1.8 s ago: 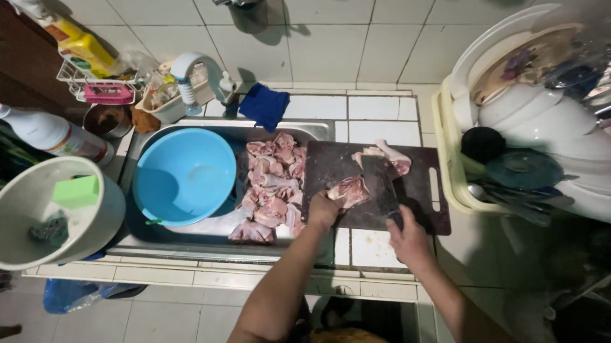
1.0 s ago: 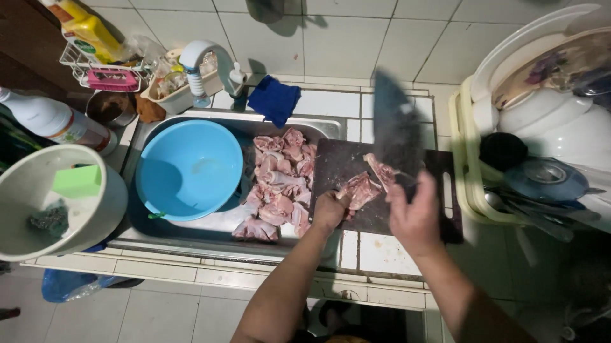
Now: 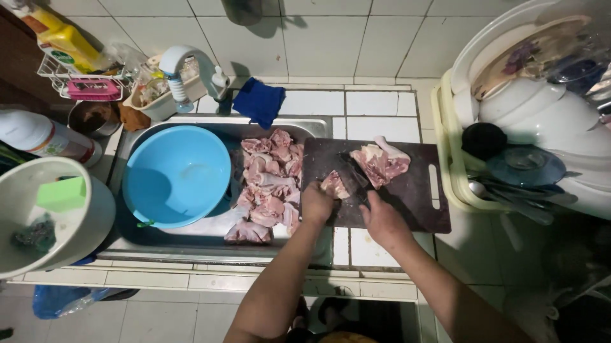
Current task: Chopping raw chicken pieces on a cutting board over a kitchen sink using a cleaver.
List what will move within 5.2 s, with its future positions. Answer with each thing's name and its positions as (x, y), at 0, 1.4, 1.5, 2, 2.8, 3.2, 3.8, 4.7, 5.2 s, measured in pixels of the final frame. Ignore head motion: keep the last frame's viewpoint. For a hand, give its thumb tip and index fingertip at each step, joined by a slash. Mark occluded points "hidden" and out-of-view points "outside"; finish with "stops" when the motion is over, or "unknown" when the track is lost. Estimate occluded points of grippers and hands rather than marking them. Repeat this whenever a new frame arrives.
metal cleaver with black handle: (356, 177) (347, 168) (354, 175) (366, 187) (343, 158) (354, 177) (371, 191) (396, 229) (318, 194)
raw chicken piece: (334, 185) (346, 190) (347, 189) (346, 187) (340, 187) (340, 182) (341, 189) (305, 185) (252, 167)
small raw chicken chunk: hidden hidden hidden hidden hidden hidden (350, 178) (350, 178) (270, 172)
left hand: (333, 186)/(329, 190) (351, 209)/(338, 176) (355, 205)/(338, 173) (353, 208)/(335, 174) (346, 217)/(333, 181) (347, 215)/(335, 179) (329, 203)/(336, 186) (304, 191)/(300, 176) (233, 169)/(252, 166)
right hand: (362, 206)/(370, 194) (356, 193)/(360, 186) (365, 203)/(370, 199) (383, 219)/(390, 213) (347, 178)/(356, 167) (361, 200)/(369, 193) (374, 214)/(386, 206) (402, 251)/(405, 250) (329, 215)/(337, 202)

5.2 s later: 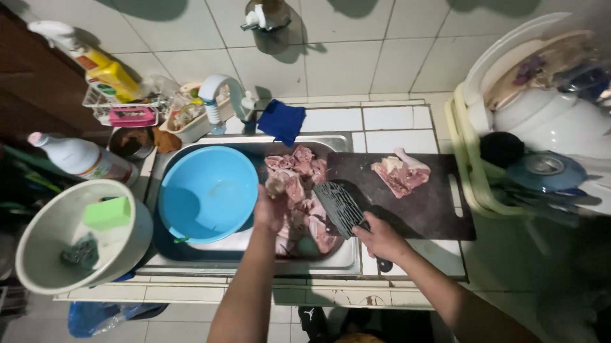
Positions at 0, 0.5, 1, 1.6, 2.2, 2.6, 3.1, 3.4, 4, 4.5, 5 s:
metal cleaver with black handle: (342, 210) (439, 202) (458, 218) (415, 217) (365, 162) (367, 174) (372, 187) (372, 195) (379, 201) (376, 195) (350, 170)
raw chicken drumstick: (412, 165) (412, 165) (411, 167) (364, 184) (356, 196) (359, 197) (359, 197) (358, 197) (359, 192) (360, 186) hidden
raw chicken thigh piece: (396, 177) (396, 177) (417, 183) (396, 180) (381, 195) (395, 179) stops
left hand: (258, 188)/(275, 184) (349, 155)/(343, 152) (403, 176)/(391, 165) (350, 200)/(348, 202) (356, 212)/(351, 218) (356, 212)/(351, 217) (358, 210)/(356, 216) (359, 212)/(361, 219) (421, 135)/(406, 114) (361, 183)/(344, 173) (362, 194)/(358, 190)
right hand: (354, 230)/(360, 217) (443, 228)/(447, 230) (461, 244)/(466, 248) (424, 235)/(432, 225) (378, 184)/(385, 173) (375, 194)/(382, 181) (376, 205)/(384, 197) (380, 218)/(388, 210) (380, 218)/(388, 208) (383, 217)/(391, 206) (362, 194)/(372, 186)

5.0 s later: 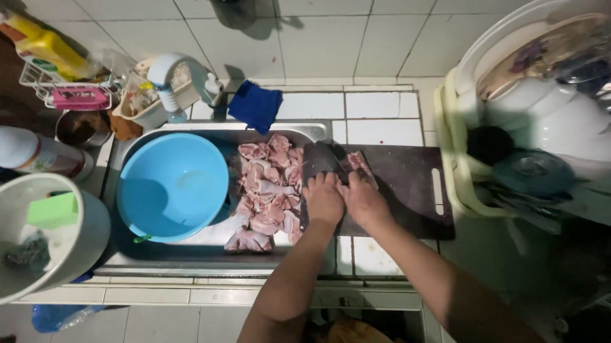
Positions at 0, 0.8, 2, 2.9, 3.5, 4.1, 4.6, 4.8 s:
metal cleaver with black handle: (327, 160) (325, 158) (363, 158) (352, 190) (345, 194) (365, 207) (395, 207) (434, 189)
raw chicken drumstick: hidden hidden (334, 213) (337, 194) (342, 198) (341, 197) (264, 160) (264, 160)
left hand: (341, 185)/(337, 181) (337, 186)/(334, 179) (322, 224)/(318, 210) (330, 187)/(323, 189) (332, 181)/(329, 185) (328, 180)/(323, 184) (301, 184)/(300, 194) (355, 176)/(354, 172)
right hand: (340, 185)/(352, 177) (339, 182)/(350, 175) (375, 177)/(385, 161) (397, 194)/(393, 185) (376, 210)/(374, 208) (388, 224)/(387, 223) (406, 223)/(415, 219) (431, 210)/(445, 205)

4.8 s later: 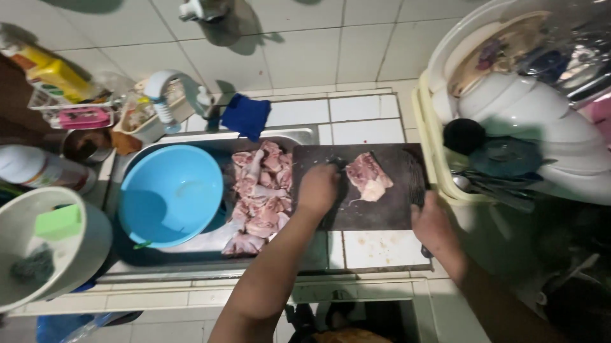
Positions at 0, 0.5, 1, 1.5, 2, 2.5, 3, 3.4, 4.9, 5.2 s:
metal cleaver with black handle: (414, 186) (415, 178) (408, 189) (360, 172) (341, 185) (358, 197) (364, 179) (374, 175) (379, 189) (365, 174)
raw chicken thigh piece: (368, 176) (360, 174) (346, 187) (336, 192) (338, 192) (321, 187) (354, 187) (346, 182) stops
left hand: (338, 177)/(337, 173) (379, 194)/(386, 182) (337, 186)/(334, 181) (328, 193)/(323, 191) (327, 193)/(320, 191) (389, 154)/(392, 129) (356, 199)/(348, 172) (358, 209)/(352, 179) (363, 208)/(353, 178) (363, 206)/(351, 177)
right hand: (413, 206)/(426, 200) (415, 205)/(424, 201) (408, 217)/(419, 199) (367, 207)/(380, 191) (354, 218)/(361, 211) (360, 208)/(365, 201) (370, 203)/(380, 196) (376, 198)/(387, 188) (390, 212)/(400, 199) (377, 194)/(387, 189)

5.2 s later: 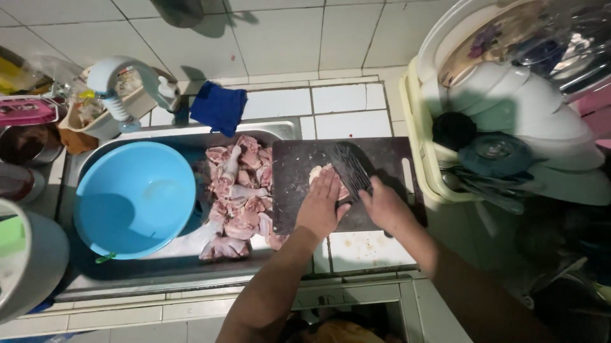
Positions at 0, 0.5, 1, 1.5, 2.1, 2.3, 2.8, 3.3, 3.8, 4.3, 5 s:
metal cleaver with black handle: (349, 171) (351, 178) (352, 180) (345, 172) (356, 177) (351, 164) (345, 167) (349, 165) (392, 146) (379, 177) (253, 222)
raw chicken thigh piece: (327, 180) (330, 180) (331, 181) (328, 183) (335, 192) (337, 183) (337, 187) (341, 185) (337, 184) (323, 177) (247, 171)
small raw chicken chunk: hidden hidden hidden hidden hidden hidden hidden hidden (369, 164) (348, 173) (258, 170)
left hand: (348, 206)/(334, 175) (348, 205)/(336, 176) (348, 204)/(335, 174) (349, 205)/(337, 175) (370, 139)/(361, 107) (341, 173)/(320, 152) (340, 183)/(326, 161) (342, 183)/(329, 161) (340, 184)/(328, 162) (346, 186)/(328, 160) (264, 186)/(236, 162)
right hand: (362, 192)/(373, 186) (360, 200)/(369, 190) (361, 200)/(370, 190) (353, 189)/(364, 182) (355, 193)/(364, 179) (355, 192)/(365, 185) (359, 190)/(371, 185) (358, 192)/(369, 185) (391, 171)/(406, 165) (376, 196)/(380, 194) (284, 211)/(293, 202)

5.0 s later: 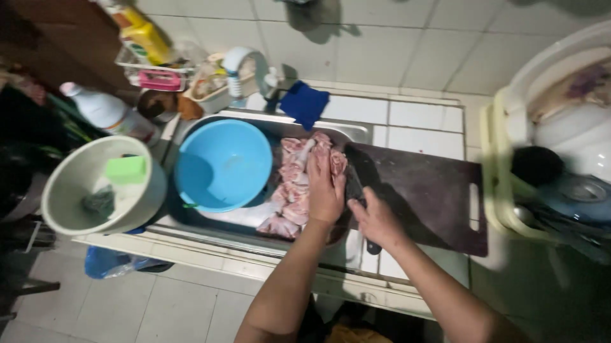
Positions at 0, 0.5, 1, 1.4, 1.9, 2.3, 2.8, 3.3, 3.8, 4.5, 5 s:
metal cleaver with black handle: (354, 189) (345, 170) (345, 171) (352, 171) (417, 198) stops
dark cutting board: (416, 198) (416, 198) (416, 198) (416, 198) (416, 198) (407, 208) (388, 173) (402, 170) (418, 176) stops
blue plastic bowl: (222, 165) (224, 166) (231, 170) (266, 162) (426, 145) (483, 150) (478, 133) (457, 114) (441, 108) (449, 117) (449, 117)
raw chicken thigh piece: (323, 162) (303, 173) stops
left hand: (342, 176)/(324, 149) (218, 198)/(182, 198) (211, 193)/(207, 196) (229, 199)/(227, 197) (351, 196)/(343, 183) (340, 198)/(338, 201) (374, 235)/(374, 238) (359, 213)/(352, 211) (342, 217)/(329, 196) (255, 213)/(247, 202) (251, 209)/(246, 199)
right hand: (352, 204)/(360, 199) (373, 216)/(383, 191) (375, 218)/(386, 193) (369, 204)/(379, 187) (463, 191)/(469, 176) (514, 203)/(515, 191) (507, 192)/(518, 167) (483, 167)/(482, 153) (461, 155)/(461, 150) (327, 173)/(342, 164) (277, 170)/(299, 158)

